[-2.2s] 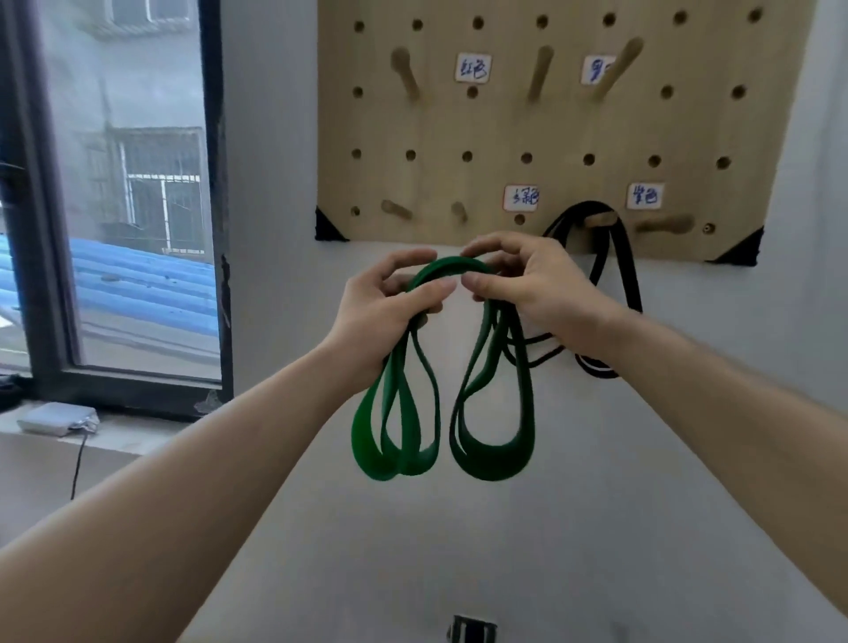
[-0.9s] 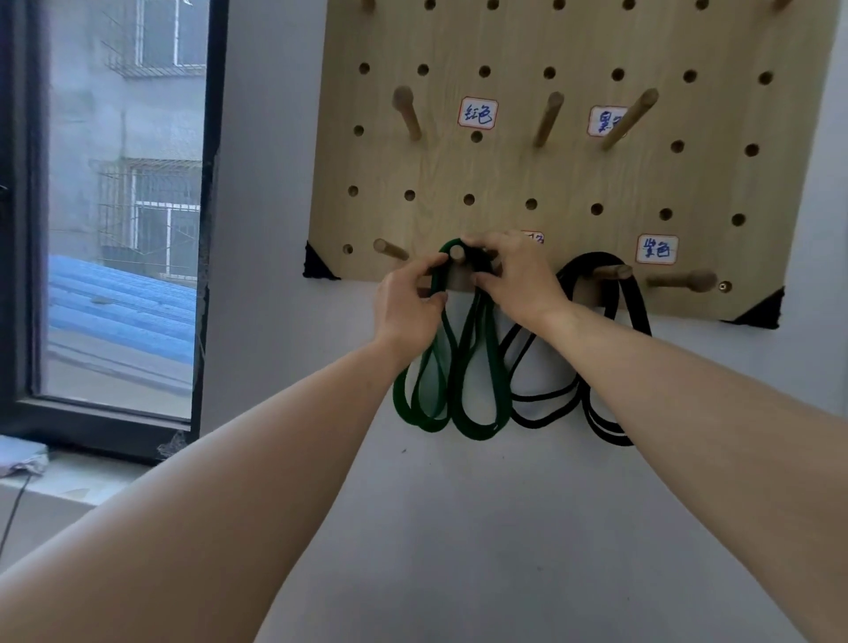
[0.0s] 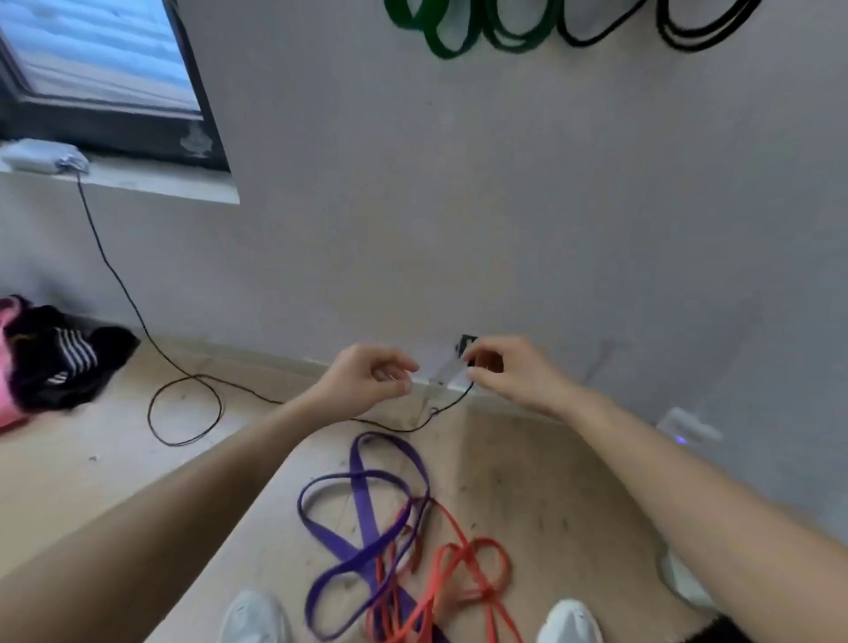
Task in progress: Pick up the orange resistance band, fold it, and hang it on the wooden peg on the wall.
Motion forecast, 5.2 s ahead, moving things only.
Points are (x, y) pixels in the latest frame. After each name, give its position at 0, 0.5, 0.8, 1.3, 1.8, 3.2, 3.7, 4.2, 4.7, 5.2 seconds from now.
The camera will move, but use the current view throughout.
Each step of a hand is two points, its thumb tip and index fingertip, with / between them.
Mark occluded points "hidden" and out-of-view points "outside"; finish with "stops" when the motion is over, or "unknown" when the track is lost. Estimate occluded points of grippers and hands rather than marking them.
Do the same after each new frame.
orange resistance band: (440, 581) (434, 593) (429, 599) (430, 578) (420, 606) (391, 582) (447, 563) (462, 536) (444, 487) (443, 524)
left hand: (405, 392)/(413, 378) (400, 590)/(406, 577) outside/(404, 633) (406, 508)/(403, 514) (383, 360)/(378, 367) (306, 383)/(293, 390) (414, 416)/(421, 414) (509, 423)/(518, 406) (430, 370)/(435, 371) (418, 401)/(416, 382)
right hand: (469, 373)/(465, 365) (461, 571)/(454, 554) (461, 611)/(434, 570) (470, 574)/(466, 570) (420, 509)/(414, 482) (434, 385)/(438, 396) (468, 281)/(479, 311) (502, 225)/(495, 258) (580, 240)/(568, 249) (539, 275)/(532, 267)

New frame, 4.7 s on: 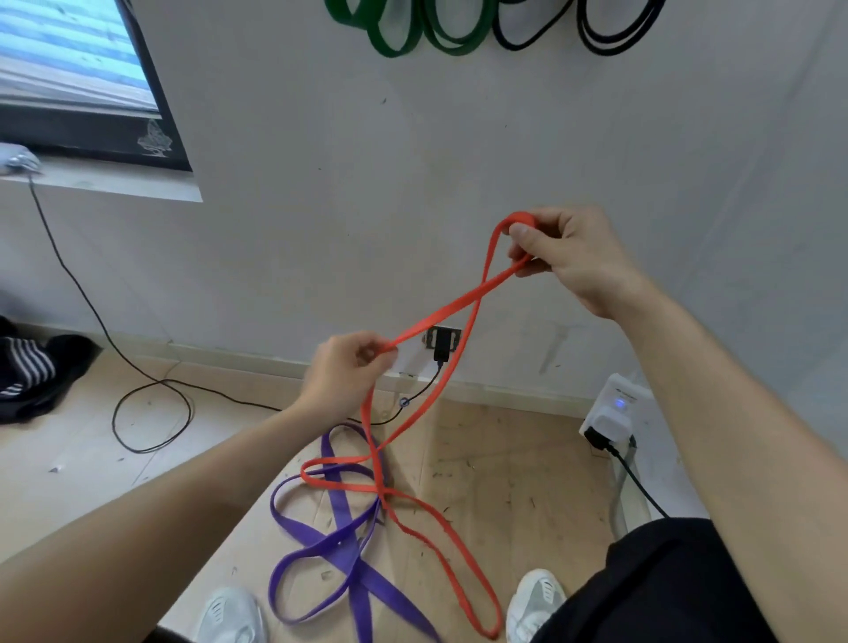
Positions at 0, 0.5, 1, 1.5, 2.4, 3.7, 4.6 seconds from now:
orange resistance band: (392, 437) (397, 463) (403, 448) (371, 428) (364, 431) (364, 359) (378, 380)
left hand: (390, 355)/(396, 356) (380, 385)/(377, 367) (440, 352)/(442, 329) (396, 324)/(395, 317) (396, 320)/(399, 311) (398, 283)/(402, 282) (410, 286)/(417, 282)
right hand: (515, 230)/(506, 238) (481, 262)/(475, 254) (448, 277)/(435, 262) (484, 266)/(477, 257) (410, 301)/(413, 324) (489, 255)/(485, 276) (421, 291)/(412, 296)

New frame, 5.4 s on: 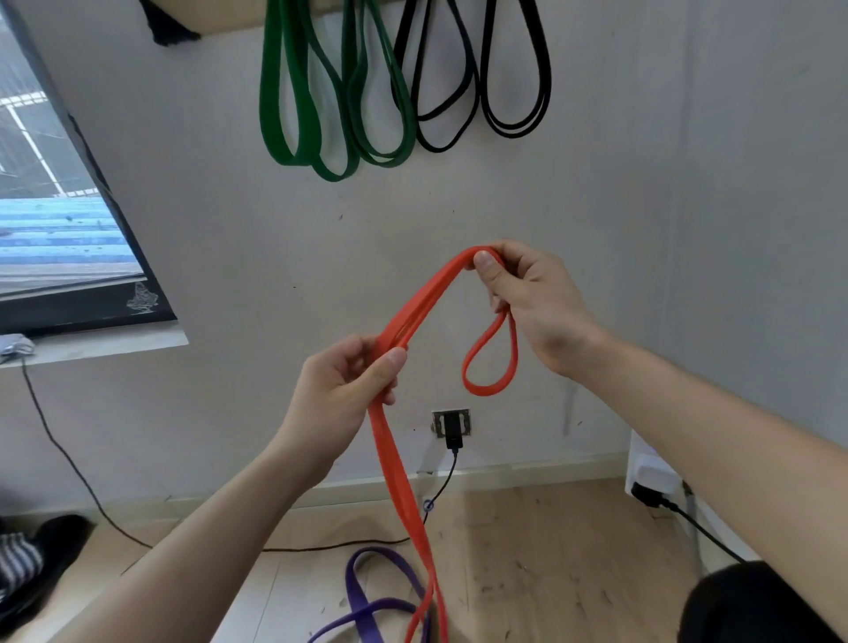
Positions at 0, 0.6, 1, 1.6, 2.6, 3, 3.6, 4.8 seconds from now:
orange resistance band: (382, 424) (367, 491) (408, 510) (452, 468) (353, 442) (341, 468) (362, 473) (387, 484)
left hand: (398, 353)/(405, 348) (378, 351)/(392, 354) (401, 383)/(407, 379) (431, 390)/(432, 361) (359, 358)/(360, 346) (350, 349)/(355, 361) (356, 369)/(366, 383) (405, 389)/(394, 371)
right hand: (479, 254)/(466, 268) (449, 440)/(445, 445) (405, 389)/(414, 399) (430, 309)/(422, 314) (489, 318)/(482, 325) (476, 416)/(476, 419) (460, 431)/(452, 423) (434, 319)/(429, 322)

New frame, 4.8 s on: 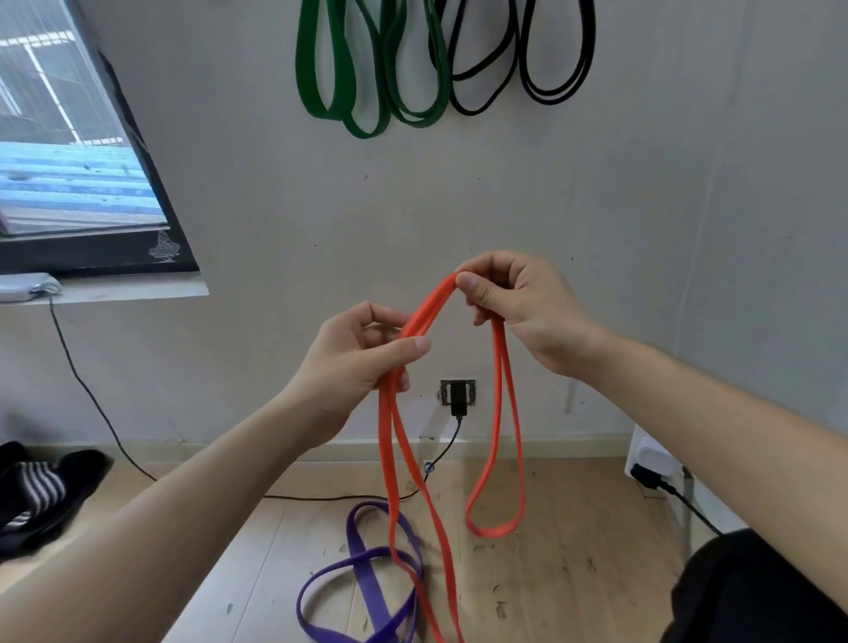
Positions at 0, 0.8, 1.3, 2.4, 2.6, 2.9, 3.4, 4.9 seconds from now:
orange resistance band: (403, 431) (398, 426) (476, 411) (424, 297) (435, 298) (450, 422) (431, 443) (507, 402)
left hand: (425, 344)/(414, 328) (417, 356)/(410, 332) (431, 347)/(429, 338) (396, 313)/(402, 294) (387, 301)/(393, 286) (426, 317)/(433, 299) (408, 327)/(405, 320) (403, 357)/(397, 346)
right hand: (457, 280)/(453, 282) (431, 310)/(426, 310) (483, 231)/(475, 230) (531, 246)/(526, 248) (507, 318)/(500, 309) (429, 352)/(418, 339) (451, 273)/(448, 292) (443, 296)/(445, 302)

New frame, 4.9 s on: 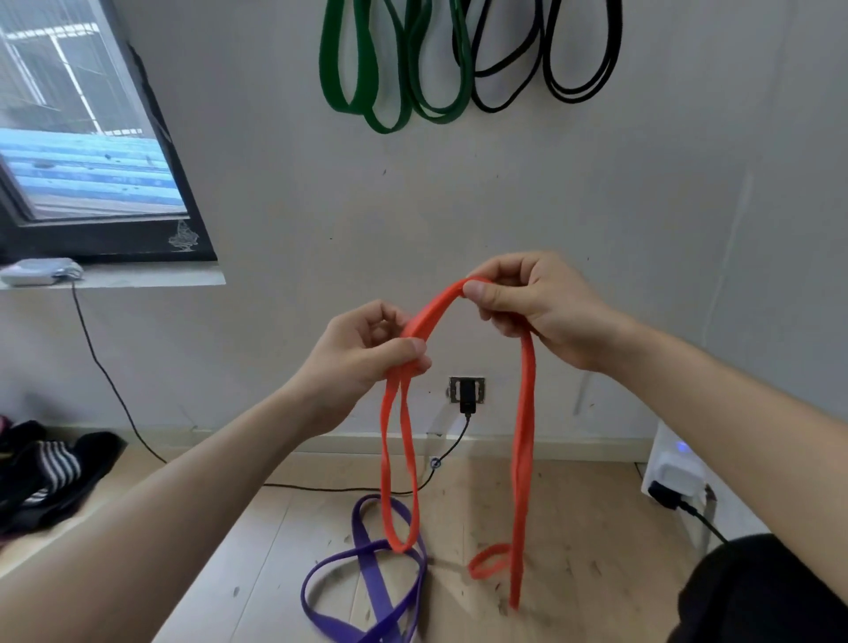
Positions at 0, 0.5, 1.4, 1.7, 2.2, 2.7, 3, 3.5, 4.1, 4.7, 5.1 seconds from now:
orange resistance band: (522, 398) (482, 421) (472, 445) (468, 452) (502, 465) (518, 431) (556, 450) (534, 446) (553, 435) (537, 451) (492, 469)
left hand: (419, 349)/(413, 338) (440, 341)/(432, 350) (429, 340)/(437, 323) (437, 375)/(437, 352) (419, 436)/(429, 430) (389, 399)/(394, 392) (365, 371)/(381, 366) (366, 423)/(370, 419) (353, 362)/(374, 364) (352, 410)/(363, 394) (468, 379)/(466, 339)
right hand: (463, 290)/(463, 297) (474, 287)/(470, 301) (433, 344)/(432, 341) (455, 315)/(454, 325) (495, 278)/(497, 290) (535, 278)/(538, 286) (549, 293)/(552, 302) (542, 283)/(541, 291) (573, 285)/(574, 293) (537, 295)/(535, 297) (466, 354)/(461, 350)

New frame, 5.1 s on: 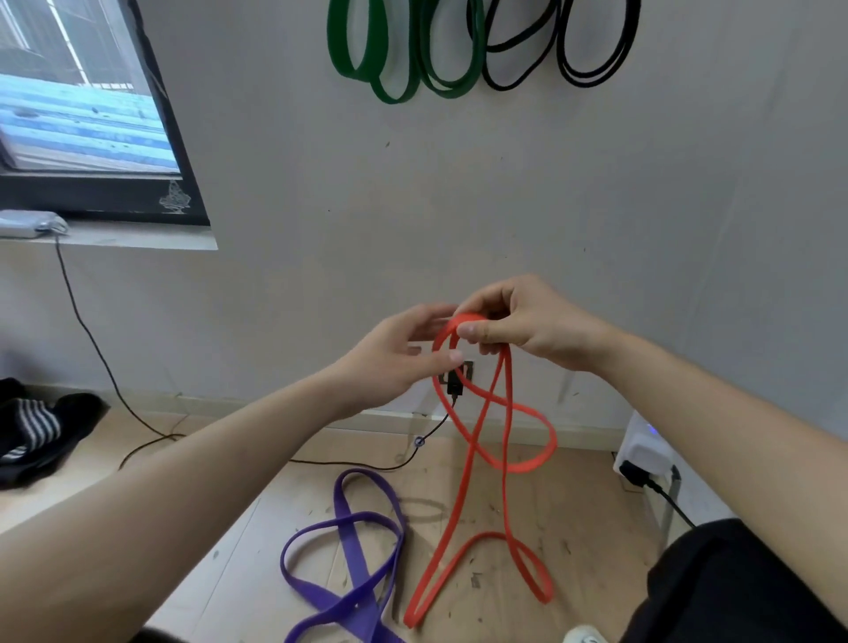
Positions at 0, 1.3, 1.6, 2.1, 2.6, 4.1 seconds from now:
orange resistance band: (477, 444) (487, 337) (449, 382) (428, 432) (400, 412) (424, 360)
left hand: (459, 355)/(460, 317) (341, 375)/(342, 363) (392, 358)/(394, 347) (434, 311)/(433, 313) (426, 336)/(420, 309) (417, 335)/(414, 330)
right hand: (460, 331)/(454, 327) (470, 291)/(456, 290) (437, 266)/(427, 263) (436, 331)/(442, 320) (410, 289)/(405, 273) (541, 409)/(531, 399)

